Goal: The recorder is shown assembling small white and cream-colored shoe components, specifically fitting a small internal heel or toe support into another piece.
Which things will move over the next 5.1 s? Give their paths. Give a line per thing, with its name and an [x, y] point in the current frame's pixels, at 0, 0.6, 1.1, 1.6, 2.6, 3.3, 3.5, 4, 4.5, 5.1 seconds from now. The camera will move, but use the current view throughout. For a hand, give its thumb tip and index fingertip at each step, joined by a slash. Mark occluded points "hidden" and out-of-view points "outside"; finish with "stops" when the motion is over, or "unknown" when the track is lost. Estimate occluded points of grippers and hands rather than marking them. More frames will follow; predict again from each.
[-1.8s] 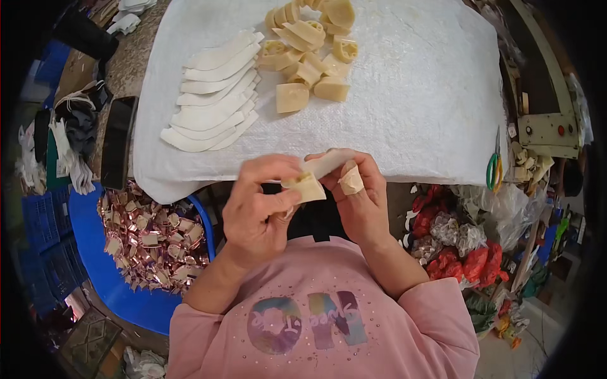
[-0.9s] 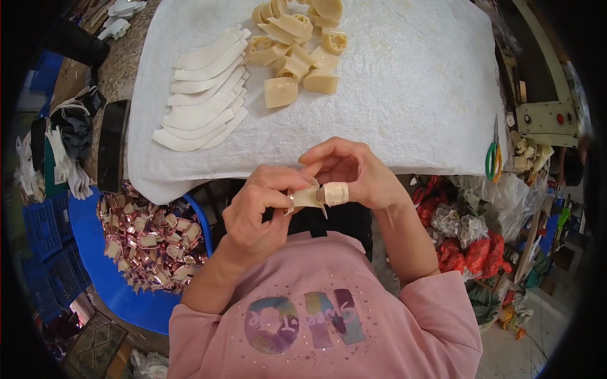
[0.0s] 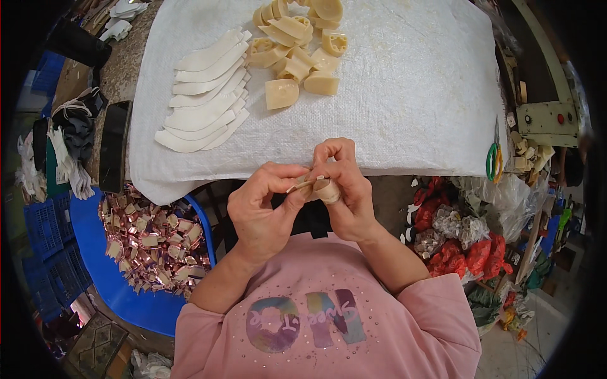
cream plastic heel block: [305, 184] [311, 178] [301, 187] [303, 194] [291, 174] [285, 170] [284, 169] [298, 177] [303, 183] [297, 174]
curved white and metallic pink cover strip: [311, 181] [297, 194] [288, 176] [297, 182] [280, 171] [282, 162] [284, 166] [292, 193] [306, 197] [302, 189]
left hand: [308, 189]/[296, 186] [305, 216]/[298, 165] [284, 179]/[293, 140] [283, 186]/[293, 151] [259, 167]/[284, 130] [308, 203]/[276, 131] [306, 181]/[276, 138] [305, 186]/[297, 151] [310, 180]/[297, 157] [304, 163]/[285, 155]
right hand: [309, 189]/[308, 177] [320, 188]/[319, 142] [304, 193]/[295, 165] [299, 186]/[281, 180] [308, 169]/[280, 151] [290, 174]/[298, 167] [301, 166]/[298, 163] [305, 149]/[304, 157] [317, 158]/[303, 162] [307, 161]/[291, 150]

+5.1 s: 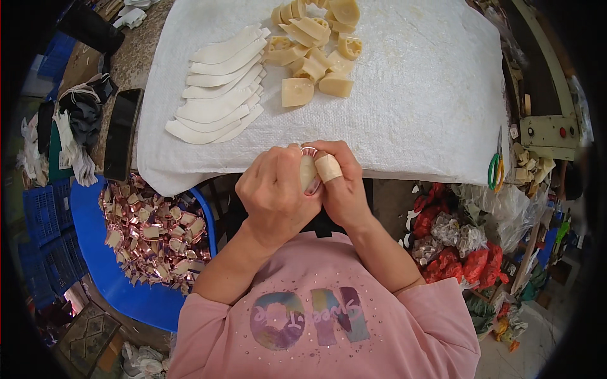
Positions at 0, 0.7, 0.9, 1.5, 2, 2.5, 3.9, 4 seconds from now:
cream plastic heel block: [308, 171] [198, 174] [118, 227] hidden hidden hidden hidden hidden
curved white and metallic pink cover strip: [312, 187] [204, 164] [120, 221] hidden hidden hidden hidden hidden
cream plastic heel block: [336, 86] [336, 86] [336, 86] [336, 86] [336, 86] [336, 86] [313, 161] [312, 160]
curved white and metallic pink cover strip: [212, 111] [212, 111] [212, 111] [212, 111] [188, 97] [265, 137] [275, 155] [278, 155]
left hand: [315, 161]/[298, 151] [208, 170]/[187, 155] [124, 219]/[104, 214] [243, 145]/[245, 125] [251, 151]/[239, 120] [262, 135]/[276, 117] [281, 162]/[302, 141] [281, 163]/[301, 141]
right hand: [318, 159]/[303, 147] [285, 143]/[280, 123] [264, 140]/[255, 118] [257, 99]/[254, 96] [272, 85]/[243, 67] [356, 101]/[356, 78] [322, 158]/[330, 147] [322, 158]/[328, 146]

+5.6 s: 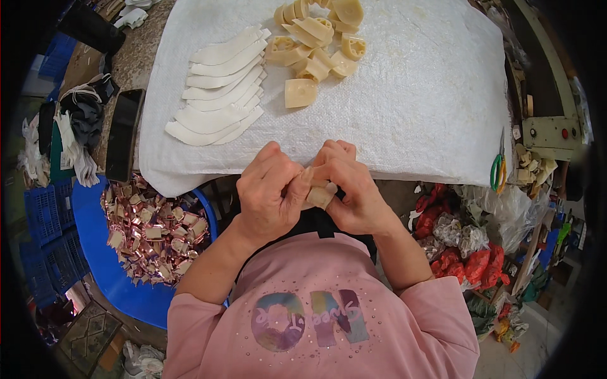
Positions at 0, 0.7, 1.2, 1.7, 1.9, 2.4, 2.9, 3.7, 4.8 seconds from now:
cream plastic heel block: [318, 193] [285, 155] [327, 181] [322, 185] [323, 196] [315, 169] [326, 173] [311, 182] [313, 181]
curved white and metallic pink cover strip: [306, 176] [306, 134] [334, 169] [333, 186] [333, 205] [322, 153] [318, 166] [308, 166] [309, 170]
left hand: [314, 171]/[298, 174] [279, 170]/[277, 165] [313, 192]/[320, 186] [307, 186]/[303, 190] [314, 193]/[310, 202] [306, 167]/[296, 156] [317, 172]/[307, 165] [306, 170]/[318, 138] [301, 165]/[299, 132]
right hand: [323, 194]/[313, 186] [322, 184]/[331, 164] [355, 178]/[334, 169] [335, 176]/[323, 153] [329, 196]/[317, 160] [330, 165]/[319, 142] [323, 166]/[326, 160] [314, 194]/[316, 152] [316, 180]/[302, 152]

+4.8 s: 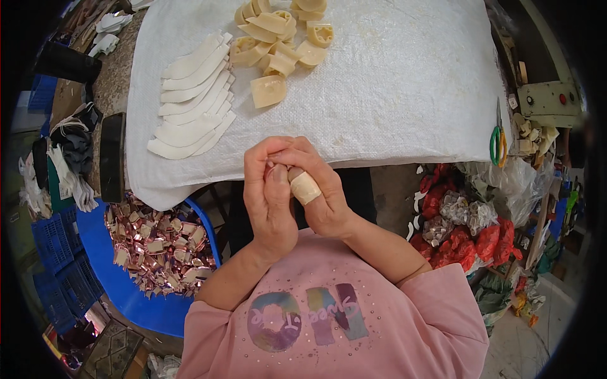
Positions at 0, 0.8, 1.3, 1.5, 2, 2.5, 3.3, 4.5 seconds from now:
cream plastic heel block: [289, 180] [286, 165] [288, 175] [294, 173] [287, 169] [266, 161] [290, 174] hidden
curved white and metallic pink cover strip: [282, 170] [287, 160] [284, 192] [294, 193] [296, 151] [278, 156] [277, 166] hidden
left hand: [273, 166]/[268, 132] [304, 182]/[277, 134] [299, 181]/[289, 150] [304, 178]/[284, 153] [306, 167]/[278, 153] [288, 164]/[270, 155] [276, 180]/[269, 176] [151, 203]/[136, 184]
right hand: [290, 179]/[271, 153] [295, 162]/[296, 146] [295, 158]/[302, 159] [303, 147]/[294, 154] [316, 143]/[282, 143] [298, 151]/[277, 139] [293, 138]/[271, 152] [230, 117]/[214, 104]

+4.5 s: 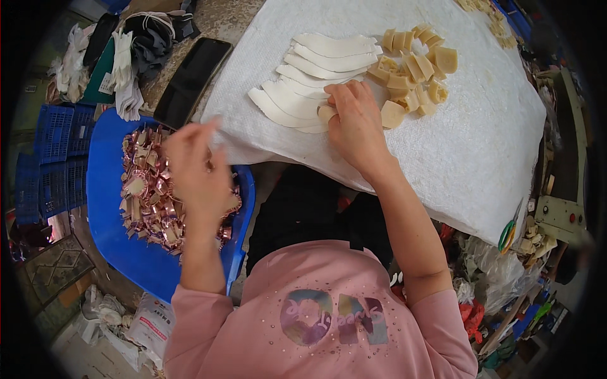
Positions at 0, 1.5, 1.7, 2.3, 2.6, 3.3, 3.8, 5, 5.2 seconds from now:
cream plastic heel block: [393, 115] [393, 115] [393, 115] [398, 130] [419, 154] [401, 192] [401, 183] [388, 204] [386, 188]
curved white and metallic pink cover strip: [297, 104] [348, 178] [342, 153] [336, 148] [345, 147] [370, 166] [375, 164] [380, 188] [380, 179]
left hand: [215, 150]/[213, 122] [338, 163]/[356, 140] [337, 169]/[356, 146] [328, 141]/[346, 133] [338, 141]/[356, 135] [374, 171]/[393, 165] [364, 169]/[374, 161] [387, 190]/[374, 188] [381, 191]/[380, 189]
right hand: [337, 114]/[329, 94] [386, 164]/[387, 152] [386, 158]/[384, 144] [396, 141]/[394, 125] [416, 168]/[425, 144] [398, 195]/[416, 192] [397, 188]/[410, 184] [379, 206]/[376, 194] [379, 199]/[386, 190]

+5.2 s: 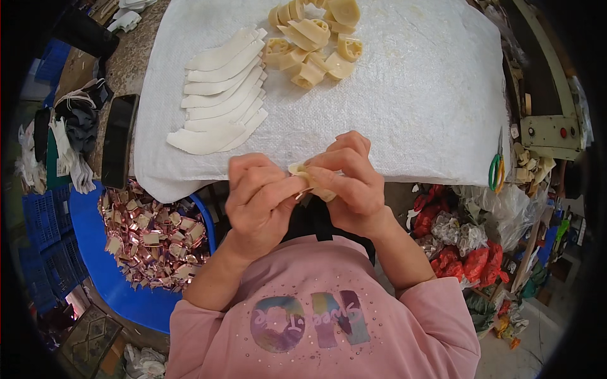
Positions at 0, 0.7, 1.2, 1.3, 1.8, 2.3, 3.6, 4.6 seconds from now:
cream plastic heel block: [305, 178] [323, 193] [315, 173] [315, 179] [322, 177] [324, 168] [319, 184] [314, 174]
curved white and metallic pink cover strip: [298, 171] [330, 179] [322, 172] [323, 179] [332, 187] [315, 161] [301, 171] [297, 167]
left hand: [305, 181]/[300, 182] [308, 200]/[314, 199] [298, 182]/[302, 181] [301, 185]/[298, 190] [307, 189]/[301, 190] [313, 176]/[308, 167] [302, 179]/[309, 145] [272, 164]/[301, 130]
right hand: [313, 189]/[307, 180] [361, 181]/[340, 170] [334, 170]/[316, 155] [336, 165]/[317, 153] [316, 170]/[309, 140] [324, 172]/[326, 158] [314, 187]/[315, 160] [320, 175]/[298, 148]

